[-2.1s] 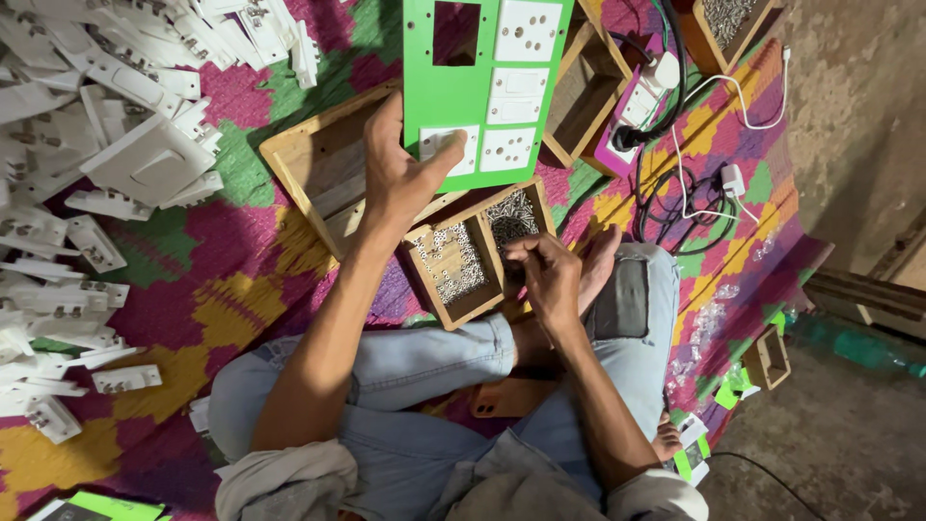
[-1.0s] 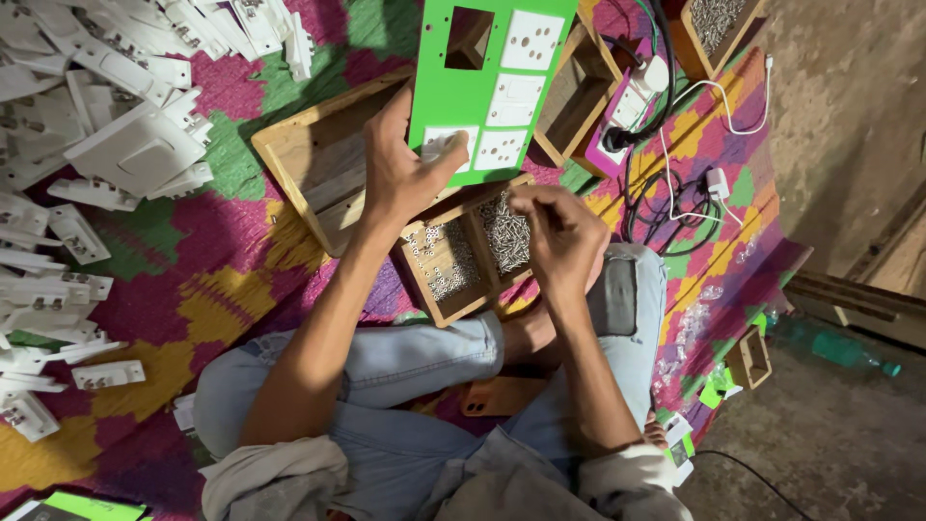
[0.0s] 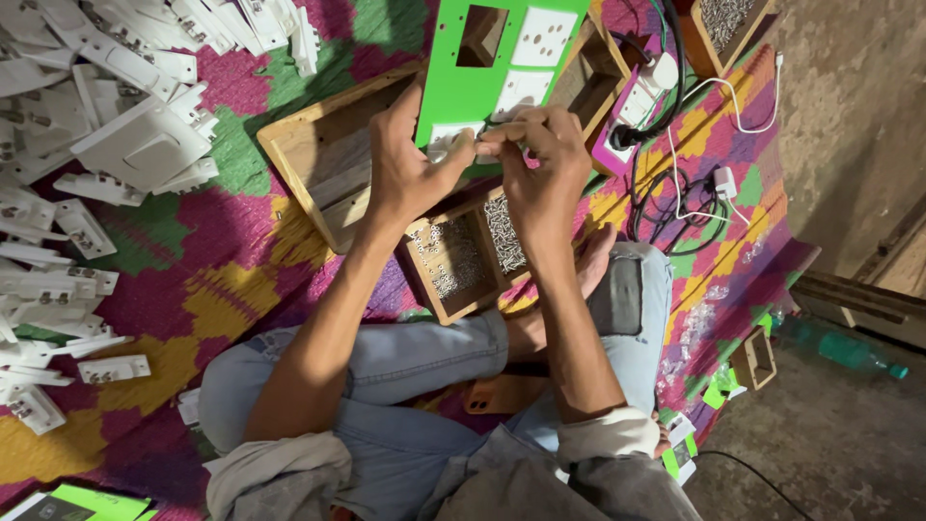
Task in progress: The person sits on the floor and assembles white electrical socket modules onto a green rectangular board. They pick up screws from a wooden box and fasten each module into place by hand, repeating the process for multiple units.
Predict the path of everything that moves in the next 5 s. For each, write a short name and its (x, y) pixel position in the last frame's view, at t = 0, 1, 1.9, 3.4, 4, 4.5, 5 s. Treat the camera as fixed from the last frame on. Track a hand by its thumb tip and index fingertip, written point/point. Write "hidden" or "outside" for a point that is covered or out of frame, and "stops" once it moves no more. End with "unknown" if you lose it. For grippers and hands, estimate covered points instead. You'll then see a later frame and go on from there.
green switchboard plate with white modules: (499, 72) (490, 71) (487, 78) (496, 142) (441, 123) (443, 131) (447, 129)
left hand: (469, 128)/(464, 89) (469, 125)/(465, 85) (467, 127)/(457, 95) (453, 97)/(483, 110) (360, 68)/(398, 84) (370, 81)/(420, 66) (380, 78)/(442, 66)
right hand: (493, 144)/(495, 131) (487, 137)/(487, 123) (475, 131)/(530, 56) (588, 92)/(562, 97) (451, 282)/(446, 254) (440, 268)/(442, 253) (491, 224)/(496, 214)

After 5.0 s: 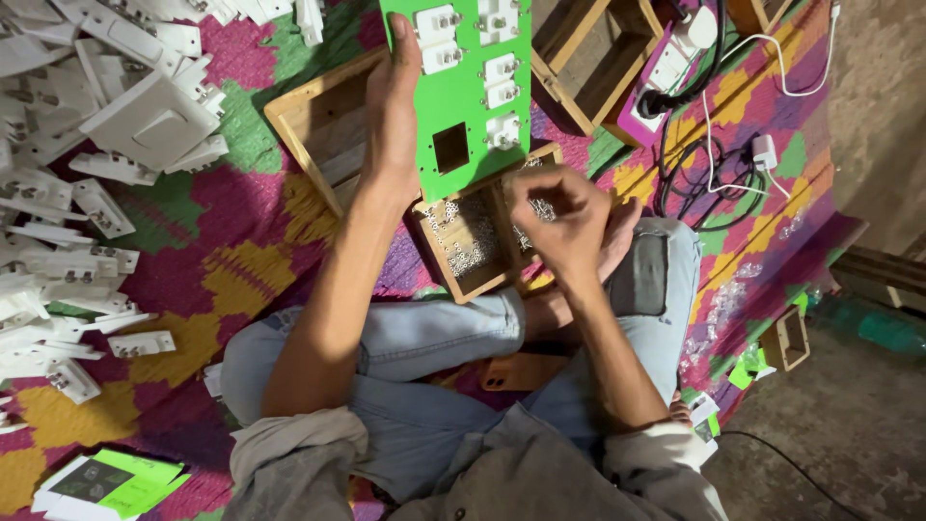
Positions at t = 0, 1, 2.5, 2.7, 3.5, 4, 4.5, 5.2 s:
green switchboard plate with white modules: (466, 87) (487, 97) (485, 103) (486, 104) (485, 98) (482, 96) stops
left hand: (393, 28)/(461, 17) (431, 44)/(477, 64) (434, 52)/(476, 75) (434, 47)/(479, 64) (431, 45)/(474, 47) (429, 44)/(476, 64) (428, 42)/(474, 74) (417, 40)/(463, 29)
right hand: (512, 192)/(518, 180) (497, 79)/(502, 72) (495, 80)/(491, 75) (496, 79)/(494, 72) (495, 91)/(493, 70) (492, 84)/(500, 71) (501, 79)/(505, 64) (500, 100)/(507, 85)

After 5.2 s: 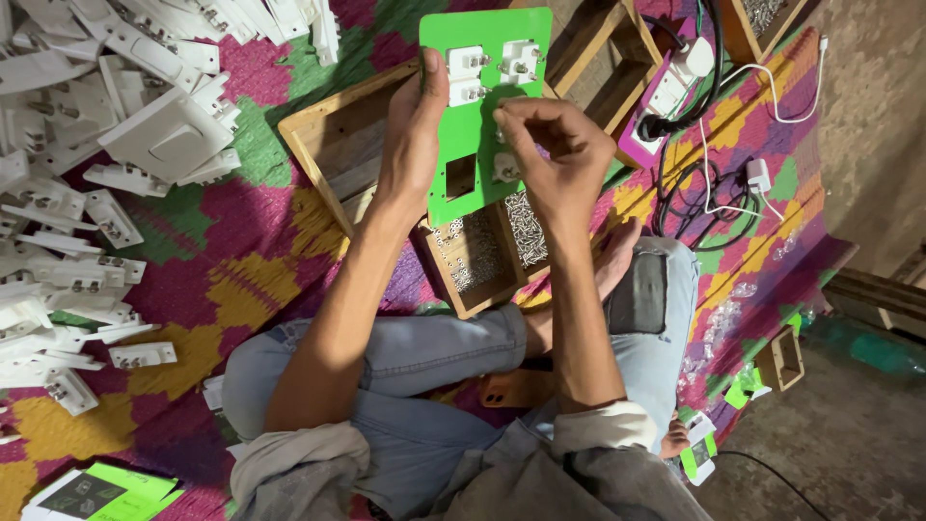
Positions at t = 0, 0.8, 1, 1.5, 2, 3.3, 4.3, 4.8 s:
green switchboard plate with white modules: (482, 114) (491, 120) (489, 119) (488, 117) (491, 120) (484, 117) (482, 193) (616, 266)
left hand: (427, 61)/(470, 49) (443, 68)/(488, 74) (440, 65)/(483, 75) (435, 64)/(479, 86) (433, 63)/(470, 108) (407, 50)/(476, 56) (414, 142)/(470, 133) (536, 245)/(522, 232)
right hand: (505, 119)/(512, 105) (502, 102)/(505, 90) (500, 101)/(510, 90) (498, 102)/(504, 89) (495, 100)/(508, 89) (466, 136)/(498, 94) (523, 299)/(523, 259) (654, 299)/(642, 285)

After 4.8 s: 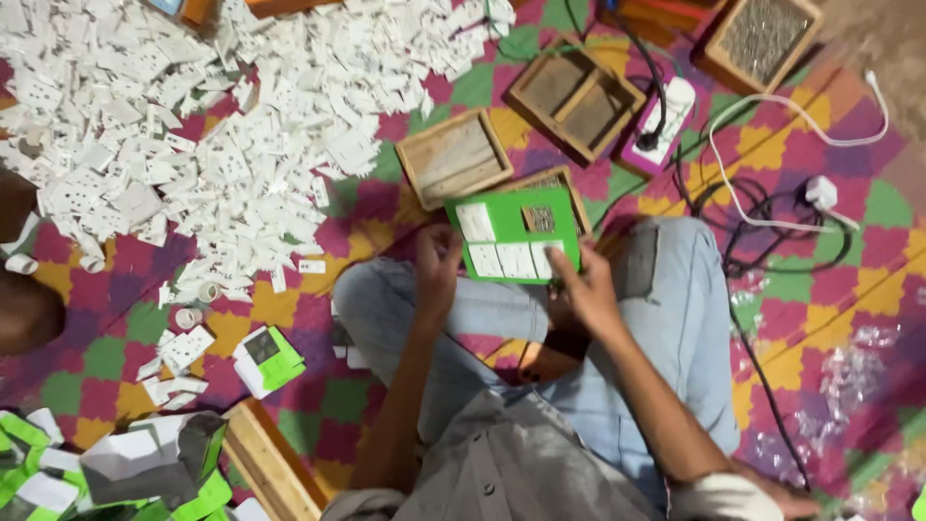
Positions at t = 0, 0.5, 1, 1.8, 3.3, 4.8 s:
green switchboard plate with white modules: (517, 236) (514, 227) (492, 215) (503, 215) (519, 211) (457, 185)
narrow white switch module: hidden hidden hidden (302, 144) (545, 186) (479, 151)
left hand: (458, 236)/(452, 233) (481, 203)/(487, 201) (459, 195)/(463, 194) (465, 200)/(462, 176) (494, 205)/(501, 202) (421, 173)/(433, 162)
right hand: (554, 255)/(549, 250) (571, 233)/(546, 246) (556, 219)/(531, 227) (305, 165)/(302, 114) (557, 190)/(564, 192) (526, 284)/(524, 270)

